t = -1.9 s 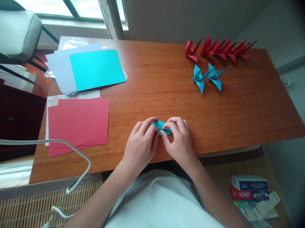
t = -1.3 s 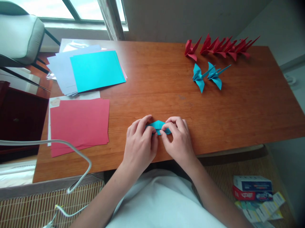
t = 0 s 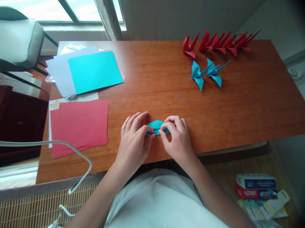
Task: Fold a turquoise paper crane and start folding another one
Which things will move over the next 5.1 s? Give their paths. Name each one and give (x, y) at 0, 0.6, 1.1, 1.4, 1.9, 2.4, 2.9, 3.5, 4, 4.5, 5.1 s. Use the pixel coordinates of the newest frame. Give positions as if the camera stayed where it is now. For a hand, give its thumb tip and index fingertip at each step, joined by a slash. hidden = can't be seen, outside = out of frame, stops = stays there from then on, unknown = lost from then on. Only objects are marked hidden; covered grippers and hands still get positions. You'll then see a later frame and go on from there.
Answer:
left hand: (152, 132)/(152, 134) (151, 132)/(152, 134) (151, 132)/(151, 134) (148, 132)/(148, 134) (156, 132)/(158, 123) (149, 133)/(153, 124) (155, 132)/(158, 123) (151, 142)/(157, 135) (157, 145)/(161, 133) (151, 137)/(158, 130) (151, 134)/(159, 129)
right hand: (163, 130)/(162, 132) (163, 130)/(162, 132) (163, 130)/(162, 132) (163, 130)/(162, 132) (163, 130)/(162, 131) (163, 130)/(163, 131) (163, 130)/(162, 131) (164, 129)/(164, 132) (164, 122)/(162, 119) (167, 130)/(160, 126) (166, 136)/(160, 131)

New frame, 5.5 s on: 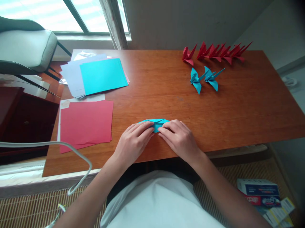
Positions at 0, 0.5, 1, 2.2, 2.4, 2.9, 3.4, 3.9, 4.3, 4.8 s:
left hand: (153, 134)/(155, 131) (151, 133)/(154, 130) (152, 129)/(154, 128) (151, 124)/(153, 126) stops
right hand: (162, 133)/(158, 131) (160, 132)/(157, 130) (160, 128)/(158, 129) (160, 124)/(159, 127) stops

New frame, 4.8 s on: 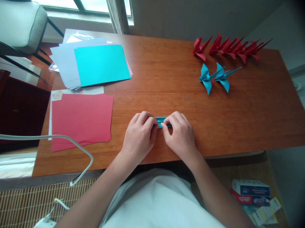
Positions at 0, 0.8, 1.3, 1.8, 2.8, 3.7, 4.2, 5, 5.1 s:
partly folded turquoise paper crane: (160, 122) (160, 123) (160, 123) (161, 121) (162, 122) (160, 131) (160, 137) (164, 126) (165, 122)
left hand: (155, 124)/(157, 126) (154, 125)/(158, 126) (151, 126)/(158, 124) (158, 125)/(159, 126) (151, 126)/(159, 125) (156, 137)/(154, 130) (156, 136)/(159, 127) (164, 131)/(164, 129) (167, 125)/(166, 125)
right hand: (164, 123)/(166, 128) (164, 123)/(166, 128) (165, 123)/(166, 127) (164, 125)/(165, 127) (168, 125)/(167, 125) (161, 125)/(165, 127) (163, 131)/(165, 133) (169, 128)/(170, 130) (170, 123)/(171, 125)

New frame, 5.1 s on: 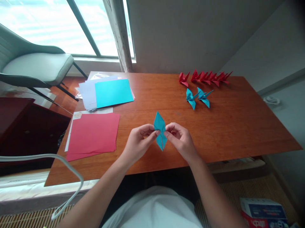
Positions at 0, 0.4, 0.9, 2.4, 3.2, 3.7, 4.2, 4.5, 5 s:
partly folded turquoise paper crane: (160, 131) (162, 118) (160, 117) (161, 118) (160, 121) (159, 122) (157, 119) (160, 119) (160, 118)
left hand: (161, 133)/(161, 134) (162, 119)/(160, 121) (159, 117)/(159, 120) (163, 119)/(165, 121) (163, 122)/(165, 124) (163, 123)/(163, 126) (161, 119)/(162, 122) (163, 122)/(164, 123) (162, 122)/(164, 123)
right hand: (164, 131)/(165, 133) (162, 118)/(164, 120) (164, 118)/(163, 116) (162, 119)/(164, 118) (162, 122)/(164, 119) (164, 125)/(159, 124) (166, 120)/(164, 116) (162, 122)/(161, 123) (163, 122)/(164, 122)

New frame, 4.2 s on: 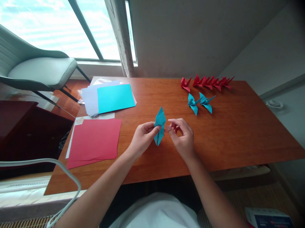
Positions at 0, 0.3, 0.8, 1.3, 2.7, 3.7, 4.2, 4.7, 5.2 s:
partly folded turquoise paper crane: (160, 126) (162, 126) (163, 125) (163, 122) (164, 125) (164, 128) (164, 126) (163, 131) (162, 136)
left hand: (164, 126)/(165, 129) (166, 130)/(166, 129) (165, 129)/(166, 129) (167, 131)/(168, 133) (165, 132)/(166, 137) (162, 134)/(161, 140) (163, 129)/(161, 128) (165, 129)/(161, 132) (167, 131)/(160, 137)
right hand: (168, 127)/(167, 123) (164, 129)/(164, 130) (166, 129)/(166, 129) (168, 129)/(166, 126) (169, 128)/(167, 129) (166, 131)/(164, 130) (166, 128)/(164, 127) (165, 129)/(164, 130) (164, 129)/(164, 130)

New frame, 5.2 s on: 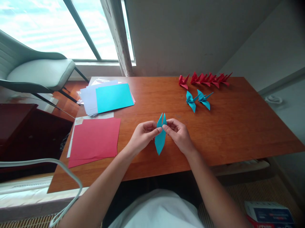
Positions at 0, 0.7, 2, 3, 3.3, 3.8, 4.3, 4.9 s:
partly folded turquoise paper crane: (161, 134) (162, 126) (159, 126) (165, 121) (167, 120) (166, 120) (161, 124) (164, 125)
left hand: (165, 128)/(158, 135) (152, 117)/(160, 122) (165, 132)/(167, 130) (169, 132)/(168, 135) (170, 134)/(168, 136) (168, 131)/(169, 128) (165, 128)/(167, 127) (165, 129)/(165, 133)
right hand: (162, 126)/(162, 127) (168, 125)/(168, 124) (165, 129)/(164, 128) (166, 125)/(167, 127) (169, 124)/(170, 126) (167, 124)/(167, 124) (163, 128)/(163, 125) (169, 120)/(169, 114)

